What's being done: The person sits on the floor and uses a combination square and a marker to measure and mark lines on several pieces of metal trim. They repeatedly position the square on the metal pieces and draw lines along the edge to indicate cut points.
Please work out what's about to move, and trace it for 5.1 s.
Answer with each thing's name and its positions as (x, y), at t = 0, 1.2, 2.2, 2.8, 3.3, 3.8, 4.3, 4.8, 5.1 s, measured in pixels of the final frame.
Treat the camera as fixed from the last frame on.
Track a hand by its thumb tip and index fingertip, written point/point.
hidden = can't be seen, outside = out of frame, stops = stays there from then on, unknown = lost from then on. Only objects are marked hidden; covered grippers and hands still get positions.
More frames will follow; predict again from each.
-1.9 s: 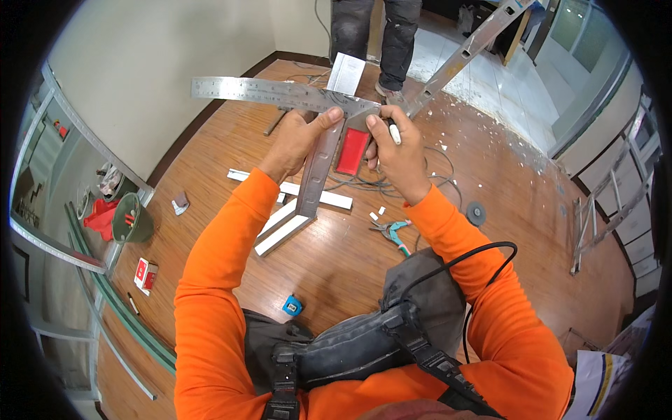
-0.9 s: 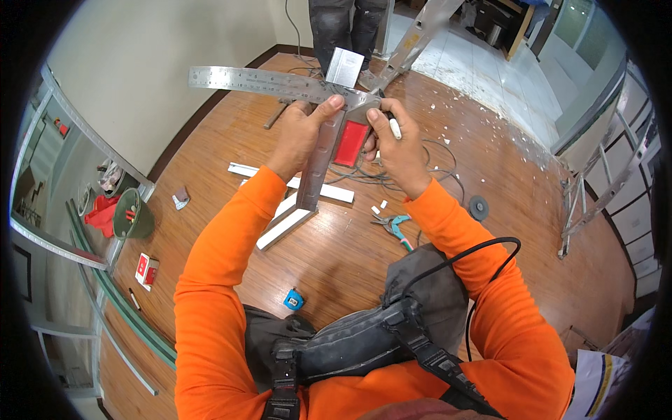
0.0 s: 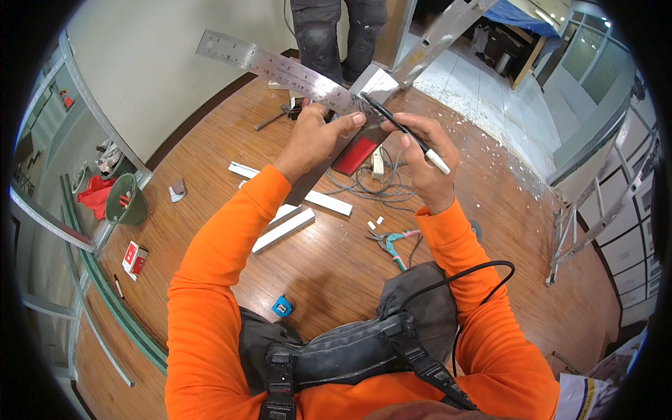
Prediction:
steel try square with red handle: (313, 85) (318, 91) (336, 102) (362, 245) (343, 261) stops
black marker with white end: (407, 133) (416, 129) (421, 145) (406, 262) (396, 282) (424, 233) (391, 223) (377, 234) (363, 256)
short metal trim piece: (336, 145) (330, 144) (340, 153) (246, 278) (253, 263) (298, 268) (275, 259) stops
short metal trim piece: (284, 230) (284, 230) (284, 230) (284, 230) (284, 230) (284, 230) (281, 231) (260, 235) (294, 285)
left hand: (359, 119)/(351, 117) (355, 121)/(349, 121) (359, 130)/(356, 122) (250, 259)/(253, 255) (258, 248)/(259, 245) (305, 268)/(304, 257) (253, 245)/(249, 242) (270, 244)/(270, 240) (304, 287)/(302, 280)
right hand: (406, 137)/(401, 117) (414, 131)/(407, 117) (400, 132)/(390, 128) (393, 259)/(387, 260) (385, 280)/(386, 282) (419, 238)/(419, 235) (389, 228)/(388, 224) (371, 242)/(372, 242) (359, 264)/(363, 262)

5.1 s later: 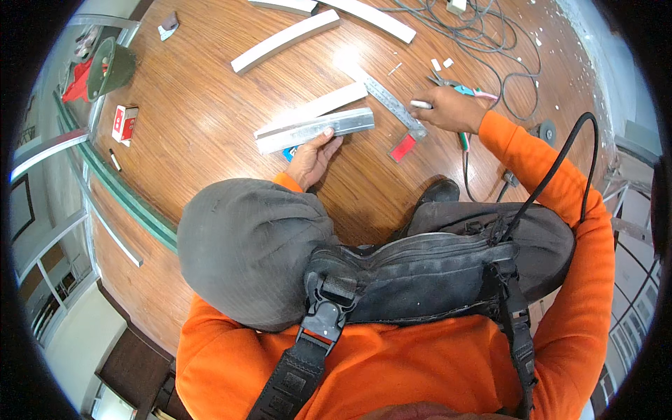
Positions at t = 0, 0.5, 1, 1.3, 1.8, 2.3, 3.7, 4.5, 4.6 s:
black marker with white end: (422, 104) (444, 110) (424, 78) (417, 106) (369, 126) (394, 79) outside (366, 66) (364, 72)
short metal trim piece: (316, 129) (310, 103) (282, 81) stops
short metal trim piece: (284, 40) (284, 40) (284, 40) (284, 40) (284, 40) (284, 40) outside (298, 77) (307, 91)
blue tape measure: (290, 153) (296, 153) (301, 152) (321, 158) (335, 149) (260, 145) (326, 117) (282, 174) (284, 180)
left hand: (330, 129)/(330, 118) (328, 111)/(335, 111) (313, 160)/(301, 136) (323, 166)/(330, 149) (348, 163)/(339, 116) (272, 145)/(269, 141) (336, 111)/(337, 111) (292, 180)/(291, 176) (290, 181)/(289, 177)
right hand: (414, 114)/(419, 112) (439, 116)/(441, 112) (417, 82)/(417, 78) (405, 115)/(401, 113) (353, 141)/(355, 139) (375, 86)/(381, 94) (383, 1)/outside (371, 99)/(358, 78) (367, 100)/(352, 77)

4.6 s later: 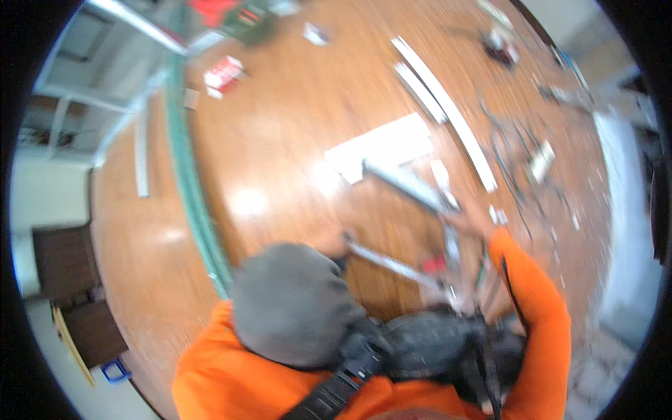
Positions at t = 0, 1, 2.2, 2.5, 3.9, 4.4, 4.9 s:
black marker with white end: (452, 201) (505, 207) (465, 198) (459, 193) (420, 194) (390, 207) (391, 208)
short metal trim piece: (407, 187) (395, 215) (395, 218) (390, 219) stops
blue tape measure: (345, 239) (339, 222) (336, 224) (335, 224) (339, 217) stops
left hand: (347, 242)/(347, 239) (340, 218)/(338, 221) (340, 220)/(336, 222) (340, 220)/(336, 222) (343, 223)/(333, 217) stops
right hand: (441, 222)/(441, 198) (500, 205)/(501, 201) (450, 200)/(446, 195) (447, 202)/(444, 198) (412, 197)/(408, 196) (377, 215)/(375, 213) (377, 215)/(374, 213)

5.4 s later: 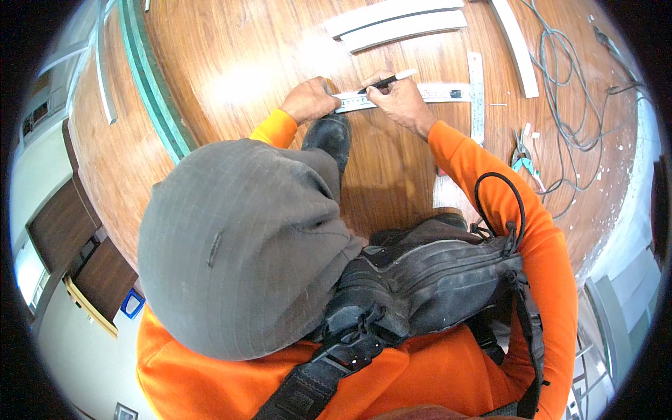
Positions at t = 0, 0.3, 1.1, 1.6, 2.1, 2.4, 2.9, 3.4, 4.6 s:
steel try square with red handle: (478, 109) (478, 109) (478, 109) (478, 109) (506, 131) (516, 135) (519, 136) (522, 134) (518, 127)
black marker with white end: (386, 82) (384, 82) (514, 166) (468, 178) (498, 183) (517, 203) (523, 199) (515, 209) (513, 204)
short metal trim piece: (397, 98) (397, 98) (397, 98) (397, 98) (415, 97) (459, 154) (474, 173) (482, 173) (477, 167)
blue tape measure: (330, 94) (329, 94) (288, 58) (318, 93) stops
left hand: (336, 103)/(320, 94) (334, 103)/(320, 95) (295, 54)/(284, 50) (364, 69)/(365, 55) (449, 115)/(442, 78) (497, 159)/(482, 133) (526, 168)/(513, 162) (528, 165)/(519, 156) (524, 166)/(509, 155)
right hand: (369, 90)/(365, 88) (368, 91)/(364, 89) (512, 144)/(511, 128) (464, 163)/(483, 159) (496, 166)/(503, 167) (517, 179)/(523, 179) (526, 179)/(530, 176) (526, 189)/(525, 179) (524, 186)/(524, 176)

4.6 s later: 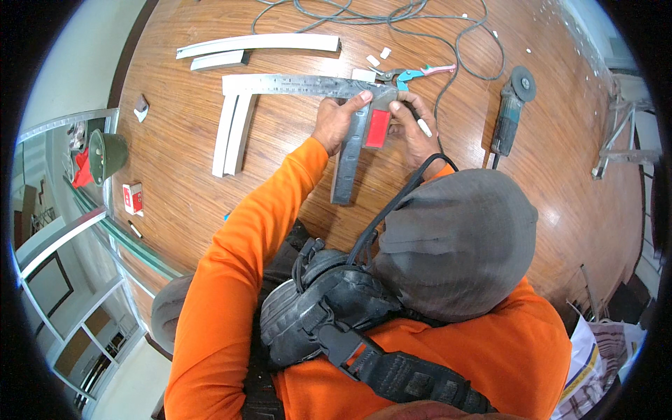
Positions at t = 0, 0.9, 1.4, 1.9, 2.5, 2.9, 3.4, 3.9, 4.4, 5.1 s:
steel try square with red handle: (330, 86) (326, 74) (327, 73) (340, 72) (328, 73) stops
black marker with white end: (419, 120) (411, 89) (416, 87) (417, 104) (400, 92) (403, 92) (407, 89) (407, 92) (396, 92) (420, 102)
short metal trim piece: (352, 142) (341, 136) (341, 136) (352, 137) (347, 126) (349, 123) (352, 126) (350, 127) (346, 125) (340, 126)
left hand: (370, 94)/(368, 100) (367, 90)/(366, 94) (369, 90)/(367, 91) (372, 92)/(370, 92) (360, 82)/(358, 83) (356, 77)/(359, 78) (356, 78)/(359, 83) (358, 81)/(358, 86) (349, 82)/(353, 81) (355, 81)/(353, 85)
right hand: (400, 99)/(398, 93) (390, 85)/(387, 77) (392, 84)/(389, 77) (394, 98)/(388, 95) (384, 94)/(383, 91) (386, 93)/(384, 88) (385, 91)/(379, 90) (384, 91)/(379, 92) (377, 93)/(374, 92) (412, 83)/(405, 91)

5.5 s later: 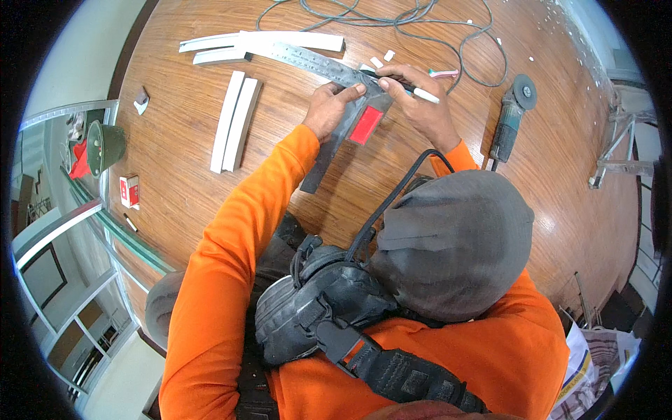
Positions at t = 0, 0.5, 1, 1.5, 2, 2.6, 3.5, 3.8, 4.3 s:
black marker with white end: (405, 87) (428, 90) (417, 100) (404, 98) (403, 99) (408, 99) (423, 87) (403, 103) (413, 104)
short metal trim piece: (335, 134) (334, 126) (348, 125) (346, 125) (348, 124) (340, 125) (327, 129) (344, 126) (345, 128)
left hand: (363, 86)/(358, 92) (355, 80)/(351, 86) (368, 88)/(360, 81) (364, 83)/(364, 89) (359, 81)/(360, 89) (360, 80)/(359, 90) (354, 74)/(351, 84) (361, 78)/(360, 80) (366, 96)/(356, 88)
right hand: (386, 83)/(383, 73) (409, 82)/(406, 82) (395, 97)/(390, 99) (386, 97)/(385, 99) (384, 98)/(383, 99) (391, 95)/(385, 96) (406, 80)/(405, 82) (382, 98)/(375, 99) (393, 97)/(395, 109)

